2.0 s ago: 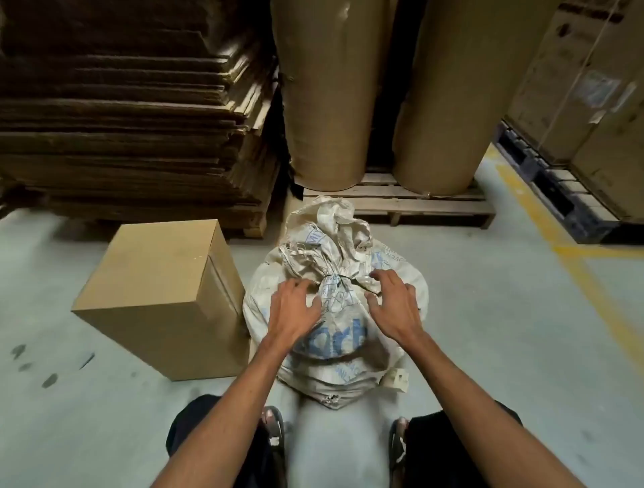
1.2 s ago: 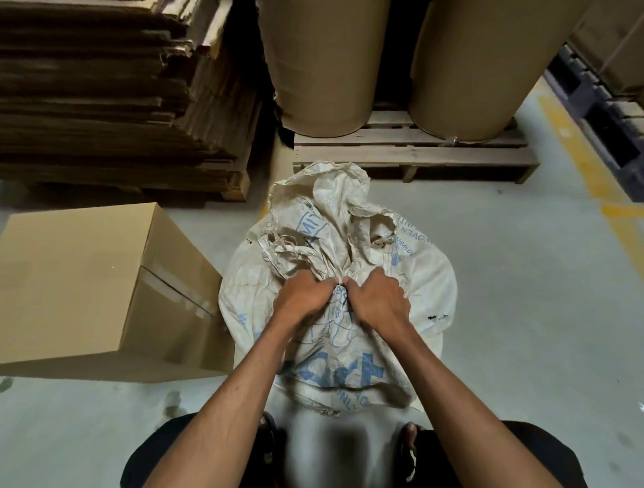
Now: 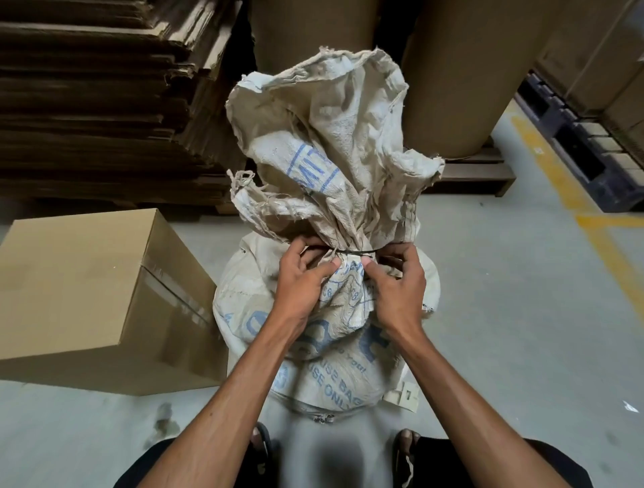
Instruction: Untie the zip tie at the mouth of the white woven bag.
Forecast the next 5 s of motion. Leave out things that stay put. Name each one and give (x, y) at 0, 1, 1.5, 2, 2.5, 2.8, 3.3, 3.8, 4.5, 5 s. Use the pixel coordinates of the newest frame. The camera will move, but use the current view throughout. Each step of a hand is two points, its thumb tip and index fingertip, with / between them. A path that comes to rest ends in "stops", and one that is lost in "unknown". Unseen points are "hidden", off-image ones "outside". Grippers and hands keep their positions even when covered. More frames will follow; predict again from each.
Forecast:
white woven bag: (332, 264) (331, 272) (331, 278) (331, 278) (329, 277) (328, 278) (330, 289) (330, 281) (330, 276) (334, 281)
black zip tie: (352, 253) (343, 261) (342, 266) (339, 259) (335, 254) (333, 264) (340, 288) (340, 274) (342, 266) (348, 276)
left hand: (337, 264)/(324, 242) (332, 251)/(321, 247) (330, 261)/(319, 254) (328, 261)/(321, 248) (329, 258)/(316, 246) (326, 271)/(317, 257) (329, 289)/(336, 277) (328, 276)/(324, 261) (334, 268)/(329, 253) (336, 275)/(331, 264)
right hand: (362, 258)/(378, 249) (354, 262)/(356, 261) (353, 270)/(352, 267) (353, 263)/(352, 261) (349, 255)/(353, 252) (347, 264)/(351, 261) (348, 285)/(351, 283) (348, 275)/(352, 270) (350, 268)/(352, 261) (356, 277)/(358, 272)

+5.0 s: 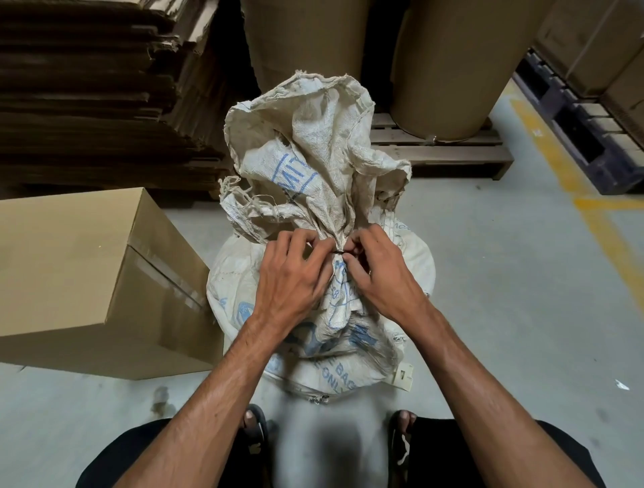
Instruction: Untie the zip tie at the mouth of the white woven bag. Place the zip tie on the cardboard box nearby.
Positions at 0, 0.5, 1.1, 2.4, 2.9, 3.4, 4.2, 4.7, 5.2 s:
white woven bag: (327, 262) (325, 271) (323, 264) (327, 257) (324, 268) (318, 278) (327, 263) (319, 277) (323, 270)
black zip tie: (338, 252) (334, 258) (334, 253) (318, 236) (298, 233) (285, 230) (280, 238) (259, 230) (240, 240)
left hand: (327, 250)/(321, 240) (322, 259)/(324, 253) (328, 254)/(324, 243) (314, 245)/(314, 242) (300, 239)/(300, 237) (287, 236)/(283, 235) (275, 236)/(276, 232) (253, 226)/(250, 223) (232, 240)/(227, 236)
right hand: (347, 252)/(349, 248) (350, 259)/(349, 257) (341, 247)/(338, 241) (361, 247)/(364, 234) (358, 258)/(350, 240) (321, 268)/(332, 252) (360, 241)/(364, 238) (303, 273)/(303, 248) (281, 227)/(263, 252)

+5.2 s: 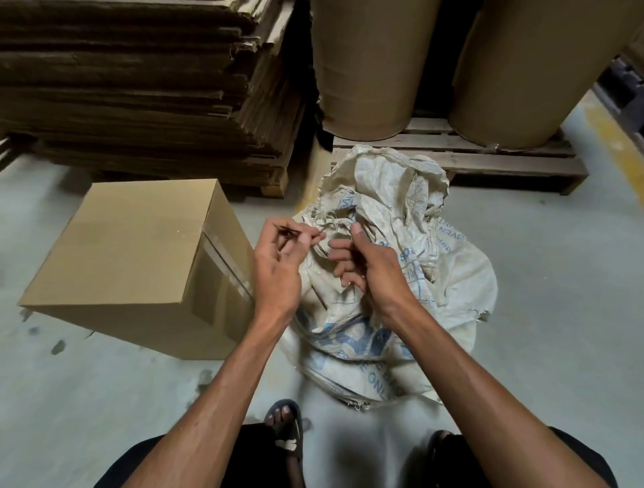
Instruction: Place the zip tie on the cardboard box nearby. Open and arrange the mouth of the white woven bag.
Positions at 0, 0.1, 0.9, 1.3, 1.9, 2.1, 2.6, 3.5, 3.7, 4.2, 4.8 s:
white woven bag: (382, 277) (382, 277) (382, 277) (382, 277) (382, 277) (382, 277) (382, 275) (392, 285) (398, 291) (403, 312) (406, 329)
black zip tie: (314, 236) (328, 247) (279, 261) (160, 263) (150, 261) stops
left hand: (305, 236)/(302, 231) (321, 252)/(317, 246) (269, 238)/(275, 242) (159, 229)/(159, 228) (215, 229)/(214, 226) (307, 266)/(302, 256) (393, 245)/(392, 256) (400, 304)/(374, 250) (377, 278)/(390, 266) (379, 299)/(377, 290) (330, 333)/(337, 303)
right hand: (353, 227)/(331, 250) (351, 225)/(329, 242) (292, 271)/(290, 278) (279, 272)/(273, 276) (276, 270)/(268, 274) (315, 253)/(308, 249) (403, 271)/(416, 261) (409, 275)/(424, 253) (416, 297)/(420, 265) (472, 290)/(446, 289) (474, 299)/(461, 300)

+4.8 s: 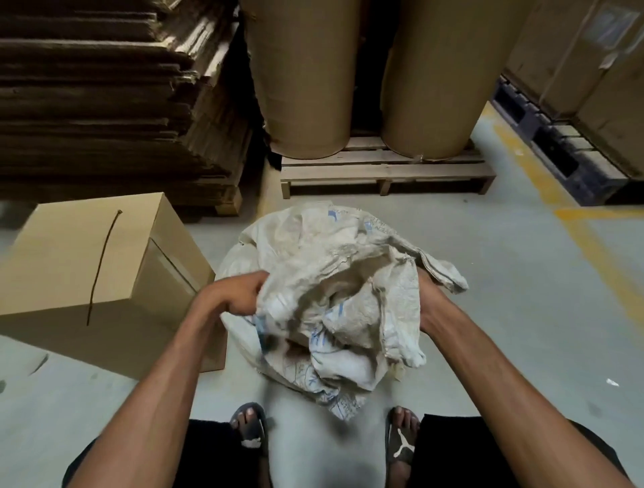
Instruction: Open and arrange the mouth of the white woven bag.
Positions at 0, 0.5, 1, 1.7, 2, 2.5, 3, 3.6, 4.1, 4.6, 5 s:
white woven bag: (337, 302) (333, 318) (349, 341) (341, 347) (339, 346) (341, 348) (327, 348) (338, 352) (345, 377) (357, 386) (361, 367)
left hand: (271, 311)/(277, 288) (303, 311)/(311, 275) (305, 298)/(318, 267) (326, 282)/(325, 259) (316, 279)/(313, 288) (335, 287)/(341, 264) (301, 262)/(291, 269) (367, 291)/(377, 274) (373, 312)/(393, 263) (419, 305)/(413, 306) (401, 315)/(401, 293)
right hand: (380, 265)/(371, 267) (392, 339)/(385, 333) (387, 279)/(406, 253) (334, 297)/(332, 273) (353, 278)/(356, 292) (368, 282)/(349, 279) (350, 294)/(358, 298) (379, 280)/(388, 290) (413, 328)/(400, 330) (454, 322)/(462, 330) (427, 343)/(431, 331)

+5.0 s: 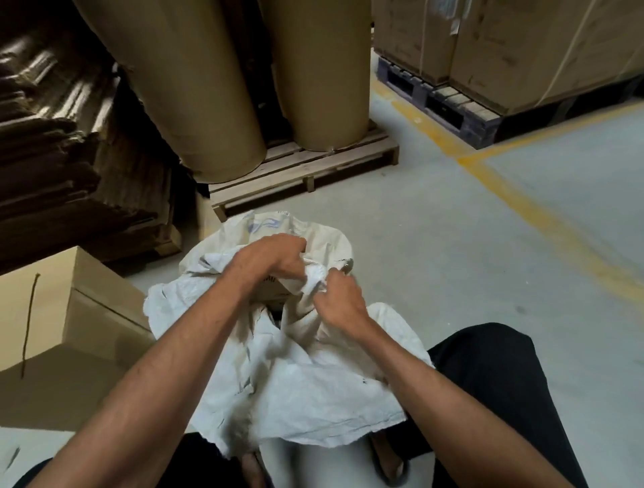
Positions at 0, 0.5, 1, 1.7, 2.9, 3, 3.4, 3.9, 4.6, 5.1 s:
white woven bag: (282, 330) (275, 323) (262, 307) (246, 328) (219, 306) (222, 309) (231, 309) (228, 308) (203, 311) (215, 326)
left hand: (299, 276)/(298, 260) (309, 267)/(308, 268) (308, 302)/(345, 252) (291, 290)/(307, 293) (258, 329)/(247, 304) (251, 355)/(253, 297) (228, 332)/(223, 327) (185, 342)/(187, 306) (137, 331)/(138, 326) (119, 288)/(138, 295)
right hand: (322, 291)/(329, 282) (314, 281)/(318, 289) (326, 274)/(308, 274) (297, 334)/(312, 311) (284, 321)/(270, 303) (285, 311)/(273, 301) (273, 350)/(253, 300) (238, 333)/(254, 314) (203, 311)/(217, 307) (194, 276)/(188, 278)

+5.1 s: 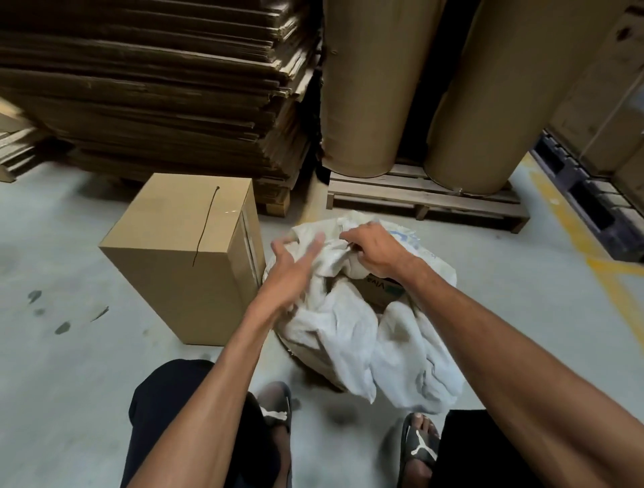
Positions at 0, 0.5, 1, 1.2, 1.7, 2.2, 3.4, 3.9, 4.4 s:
white woven bag: (362, 307) (360, 310) (376, 307) (378, 302) (380, 314) (383, 303) (378, 321) (378, 322) (376, 304)
left hand: (325, 237)/(313, 247) (310, 263)/(322, 266) (315, 264)/(308, 260) (332, 241)/(332, 228) (361, 244)/(360, 234) (344, 232)/(348, 227) (418, 249)/(413, 256) (417, 262)/(421, 243) (431, 344)/(423, 332)
right hand: (363, 255)/(359, 254) (343, 247)/(336, 244) (410, 254)/(406, 253) (414, 244)/(417, 250) (404, 246)/(400, 256) (411, 229)/(425, 228) (422, 284)/(459, 261) (449, 270)/(438, 283) (477, 282)/(449, 281)

